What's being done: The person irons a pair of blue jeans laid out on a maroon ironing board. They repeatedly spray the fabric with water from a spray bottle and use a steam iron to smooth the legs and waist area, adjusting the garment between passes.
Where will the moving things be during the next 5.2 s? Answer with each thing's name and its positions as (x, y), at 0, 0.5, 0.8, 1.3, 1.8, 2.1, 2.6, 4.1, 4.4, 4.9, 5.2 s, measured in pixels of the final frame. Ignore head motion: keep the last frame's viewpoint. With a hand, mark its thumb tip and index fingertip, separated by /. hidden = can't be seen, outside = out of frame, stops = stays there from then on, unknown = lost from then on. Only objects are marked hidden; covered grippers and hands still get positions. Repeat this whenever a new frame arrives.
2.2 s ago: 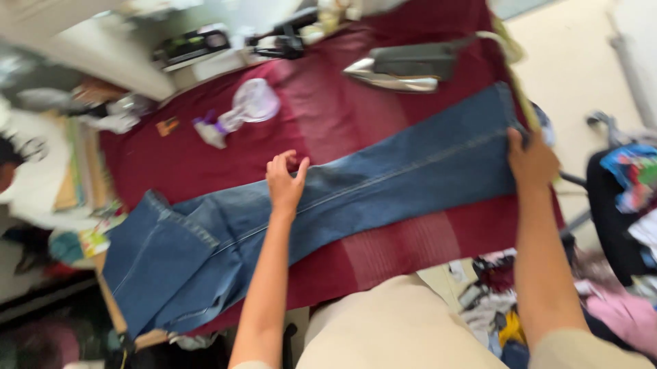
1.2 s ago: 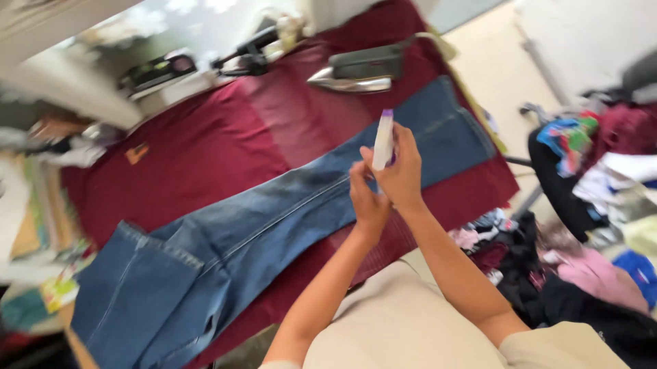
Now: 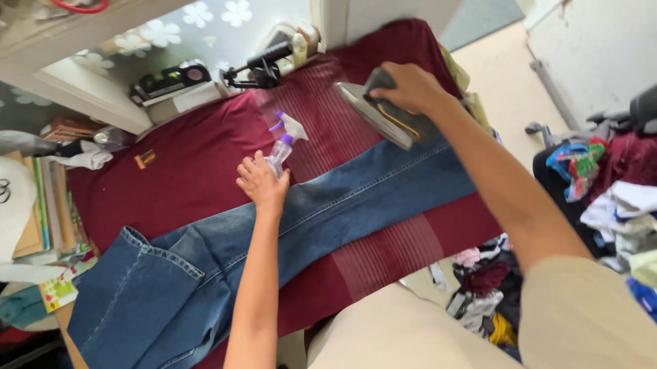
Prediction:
clear spray bottle with purple trigger: (278, 157) (273, 162) (273, 162) (273, 162) (273, 162) (273, 162) (273, 162) (279, 169) (349, 246) (459, 260) (364, 189)
gray steam iron: (385, 108) (450, 139) (452, 156) (463, 143) (468, 136) (389, 78) (345, 92) stops
left hand: (287, 171)/(258, 152) (366, 184)/(347, 157) (367, 180)/(347, 154) (366, 183)/(346, 155) (362, 182)/(343, 154) (335, 222)/(325, 204) (191, 324)/(158, 317) (289, 212)/(248, 192) (331, 291)/(299, 261) (198, 300)/(196, 293) (249, 285)/(246, 278)
right hand: (379, 98)/(390, 90) (445, 120)/(468, 116) (448, 141)/(469, 134) (461, 126)/(481, 117) (465, 126)/(487, 116) (376, 102)/(389, 85) (259, 199)/(256, 180) (317, 203)/(319, 172) (324, 233)/(305, 220) (432, 232)/(423, 224) (347, 174)/(341, 158)

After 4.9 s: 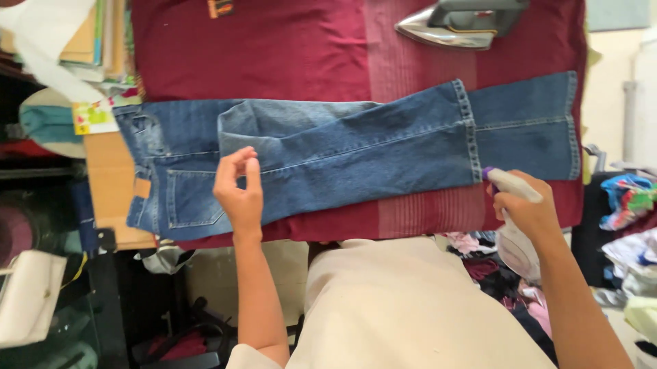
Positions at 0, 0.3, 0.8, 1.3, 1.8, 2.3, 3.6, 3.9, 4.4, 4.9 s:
clear spray bottle with purple trigger: (516, 228) (461, 119) (286, 4) stops
gray steam iron: (462, 23) (462, 23) (437, 1) (366, 172) (375, 166) (326, 161) (448, 132) (429, 155) (457, 45) (459, 36)
left hand: (252, 158)/(251, 151) (301, 168)/(300, 160) (285, 170)/(281, 163) (273, 156)/(262, 134) (269, 159)/(257, 137) (268, 161)/(253, 137) (304, 152)/(289, 119) (302, 151)/(287, 118) (312, 146)/(299, 111) (340, 123)/(334, 114)
right hand: (500, 193)/(493, 182) (454, 95)/(456, 75) (426, 13)/outside (337, 185)/(342, 172) (342, 165)/(357, 153) (293, 161)/(311, 156) (431, 112)/(454, 118) (413, 143)/(436, 145) (462, 33)/(477, 7) (455, 120)/(464, 116)

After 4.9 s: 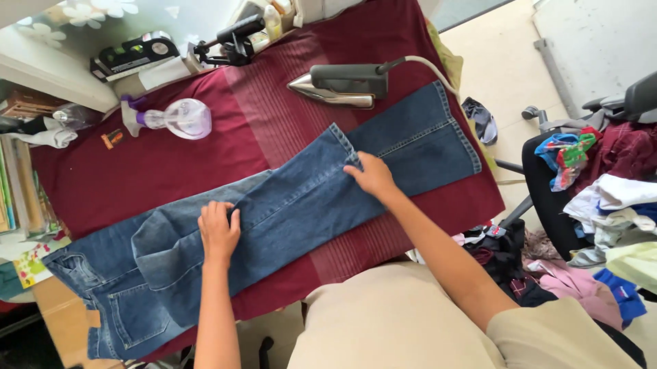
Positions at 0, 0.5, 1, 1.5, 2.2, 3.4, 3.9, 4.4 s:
blue jeans: (272, 217) (299, 203) (287, 203) (259, 211) (259, 211) (259, 211) (272, 215) (271, 219)
clear spray bottle with purple trigger: (174, 119) (174, 119) (174, 119) (174, 119) (169, 186) (237, 84) stops
gray steam iron: (342, 85) (342, 85) (342, 85) (342, 85) (342, 85) (342, 85) (350, 141) (342, 185)
left hand: (240, 211)/(233, 205) (330, 158)/(324, 151) (322, 160)/(314, 147) (243, 272)/(221, 265) outside (201, 250)/(197, 243) (255, 182)/(253, 181) (245, 191)/(235, 195)
right hand: (344, 168)/(355, 160) (466, 114)/(476, 121) (461, 115)/(477, 114) (189, 156)/(179, 141) (85, 228)/(71, 221) (283, 92)/(278, 63) (328, 165)/(342, 142) (313, 209)/(318, 193)

